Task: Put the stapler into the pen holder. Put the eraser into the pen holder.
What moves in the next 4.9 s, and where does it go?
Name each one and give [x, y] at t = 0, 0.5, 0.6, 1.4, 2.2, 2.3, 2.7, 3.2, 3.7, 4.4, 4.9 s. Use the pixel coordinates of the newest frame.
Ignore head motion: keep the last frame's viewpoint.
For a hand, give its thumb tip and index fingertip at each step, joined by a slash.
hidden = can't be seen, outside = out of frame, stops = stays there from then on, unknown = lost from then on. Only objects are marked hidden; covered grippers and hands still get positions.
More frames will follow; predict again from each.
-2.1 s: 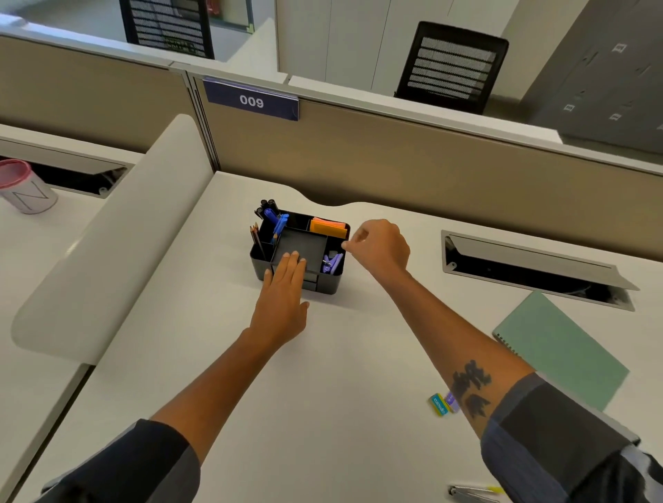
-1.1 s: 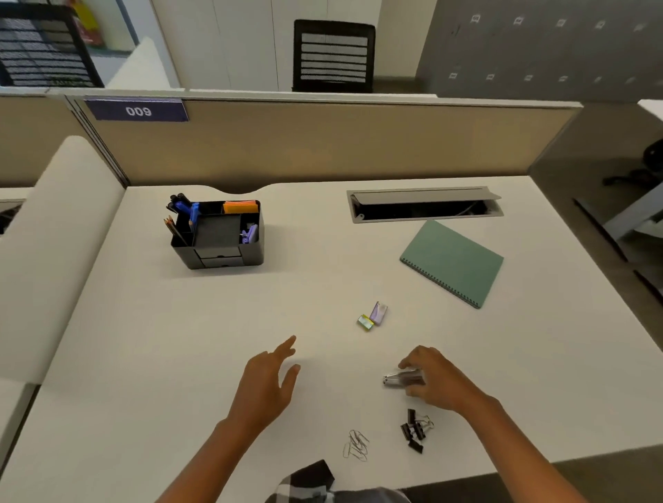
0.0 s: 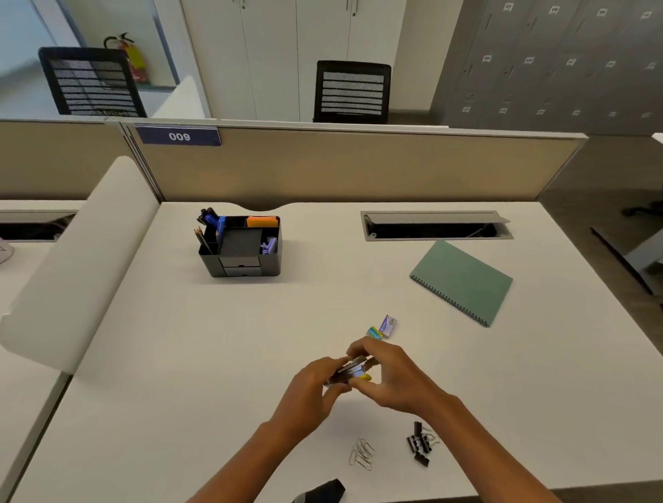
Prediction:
small grey stapler with yellow tips: [352, 370] [264, 292] [253, 267] [241, 230] [237, 229] stops
purple and white eraser: [387, 326] [387, 326] [387, 326] [387, 326] [387, 326] [387, 326] [386, 325] [392, 328] [344, 322] [255, 261] [251, 235]
left hand: [349, 386]/[351, 364] [268, 309]/[264, 302] [257, 283]/[253, 279] [242, 241]/[231, 239] [238, 240]/[225, 240] [239, 241]/[224, 241] [237, 239]/[225, 239] [234, 237]/[220, 239] [340, 316]/[338, 303] [254, 263]/[247, 254] [246, 232]/[243, 229]
right hand: [351, 380]/[348, 356] [349, 370]/[349, 339] [350, 377]/[351, 347] [367, 372]/[364, 351] [375, 357]/[374, 341] [382, 352]/[381, 335] [389, 340]/[381, 317] [396, 342]/[393, 321] [346, 342]/[348, 308] [340, 345]/[342, 312] [349, 348]/[349, 320]

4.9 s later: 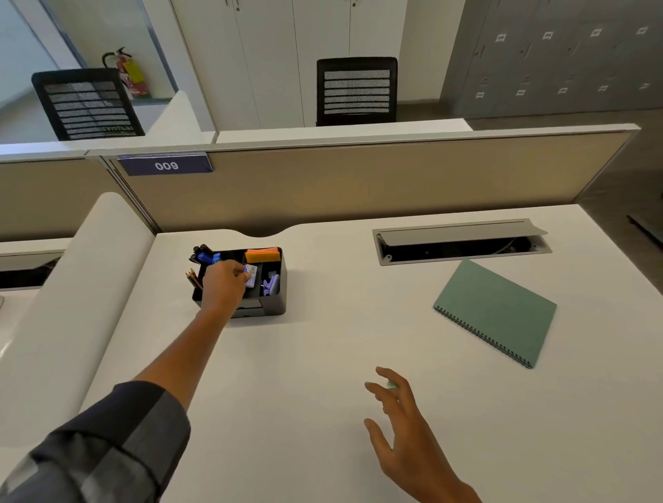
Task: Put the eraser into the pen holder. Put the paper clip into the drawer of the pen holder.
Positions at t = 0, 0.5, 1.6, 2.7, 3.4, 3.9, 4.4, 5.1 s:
small teal and yellow eraser: [392, 386] hidden [397, 385] [309, 410] [236, 282] [251, 290] stops
left hand: [244, 273]/[241, 269] [250, 270]/[249, 272] [235, 288]/[234, 286] [307, 417]/[317, 397] [232, 287]/[234, 275] [247, 293]/[250, 282] [249, 300]/[252, 283] [284, 409]/[287, 390]
right hand: [369, 422]/[367, 387] [373, 421]/[369, 397] [394, 403]/[399, 377] [318, 422]/[314, 387] [346, 431]/[344, 396] [354, 432]/[350, 403] [375, 429]/[373, 401] outside

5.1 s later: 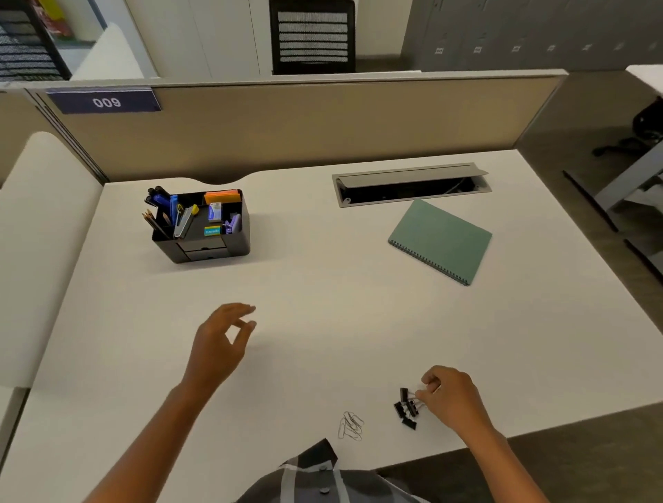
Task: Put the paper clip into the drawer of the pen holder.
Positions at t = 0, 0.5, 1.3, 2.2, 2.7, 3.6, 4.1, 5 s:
silver paper clip: hidden hidden hidden hidden hidden [347, 397] [305, 368] [186, 247]
left hand: [252, 327]/[254, 311] [241, 372]/[241, 362] [208, 313]/[206, 315] [205, 253]/[207, 255] [207, 252]/[212, 253] [233, 291]/[236, 292] [304, 367]/[308, 359] [182, 247]/[180, 249]
right hand: [417, 396]/[423, 387] [389, 415]/[393, 407] [351, 421]/[360, 426] [356, 415]/[354, 415] [355, 412]/[351, 415] [362, 404]/[356, 408] [315, 370]/[310, 375] [305, 372]/[307, 350]

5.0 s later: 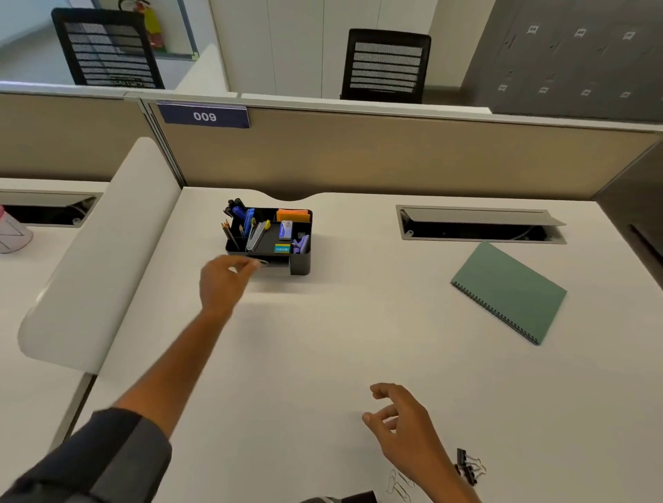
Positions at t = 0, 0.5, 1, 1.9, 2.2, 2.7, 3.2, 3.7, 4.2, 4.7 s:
silver paper clip: hidden hidden hidden [405, 477] [394, 449] [364, 410] [265, 262] hidden hidden hidden
left hand: [257, 261]/[254, 263] [261, 261]/[253, 264] [251, 257]/[249, 267] [301, 369]/[302, 373] [348, 412]/[345, 407] [361, 406]/[358, 405] [260, 262]/[260, 266] [257, 260]/[254, 260] [257, 295]/[256, 294] [263, 329]/[263, 325]
right hand: [366, 414]/[370, 389] [390, 436]/[393, 421] [403, 440]/[407, 433] [408, 478]/[413, 480] [404, 452]/[406, 460] [369, 416]/[371, 415] [394, 439]/[396, 435] [400, 445]/[401, 441] [399, 481]/[412, 482] [405, 497]/[415, 498]

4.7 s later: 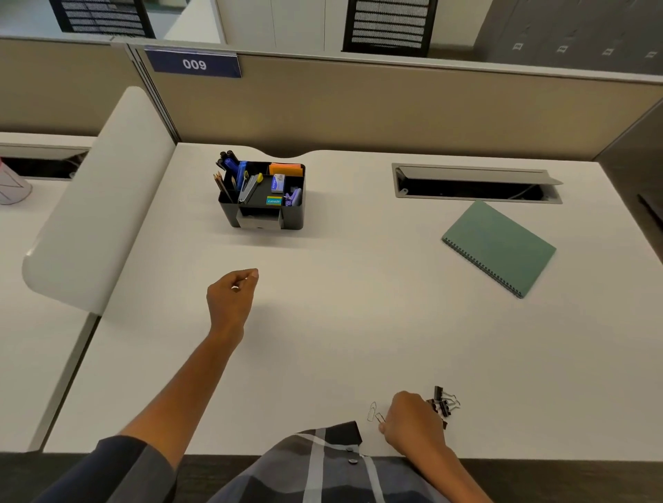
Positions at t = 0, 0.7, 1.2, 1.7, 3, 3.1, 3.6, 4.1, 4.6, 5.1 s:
silver paper clip: [380, 419] [358, 370] [346, 364] [285, 309] [250, 221] hidden hidden hidden hidden hidden
silver paper clip: [372, 412] [372, 412] [372, 412] [372, 412] [367, 406] [366, 405] [358, 388] [354, 375] [282, 269] [255, 212]
left hand: [254, 274]/[254, 272] [356, 365]/[353, 363] [341, 359]/[339, 362] [277, 314]/[278, 314] [245, 217]/[242, 216] [245, 221]/[242, 219] [331, 342]/[332, 337] [350, 369]/[349, 369] [274, 271]/[274, 272] [250, 211]/[247, 213]
right hand: [383, 423]/[392, 424] [363, 373]/[363, 372] [353, 363]/[354, 362] [365, 410]/[387, 416] [367, 410]/[377, 419] [367, 410]/[377, 419] [360, 389]/[367, 398] [360, 377]/[358, 378] [368, 376]/[370, 374] [377, 384]/[377, 384]

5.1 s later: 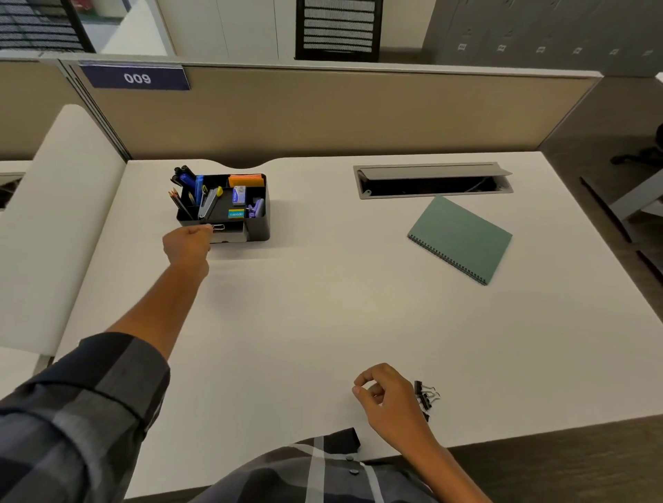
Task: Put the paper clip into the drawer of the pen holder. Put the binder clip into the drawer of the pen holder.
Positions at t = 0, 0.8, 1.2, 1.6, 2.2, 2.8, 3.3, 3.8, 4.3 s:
left hand: [212, 226]/[209, 228] [213, 258]/[214, 251] [236, 248]/[226, 233] [238, 252]/[233, 245] [232, 234]/[234, 241] [231, 235]/[232, 240] [232, 244]/[233, 251] [228, 248]/[233, 259] [259, 291]/[264, 303]
right hand: [357, 387]/[357, 388] [367, 389]/[367, 389] [375, 389]/[377, 389] [378, 390]/[380, 389] [376, 390]/[375, 389] [376, 382]/[373, 384] [377, 381]/[377, 382] [418, 382]/[420, 385] [414, 414]/[422, 417]

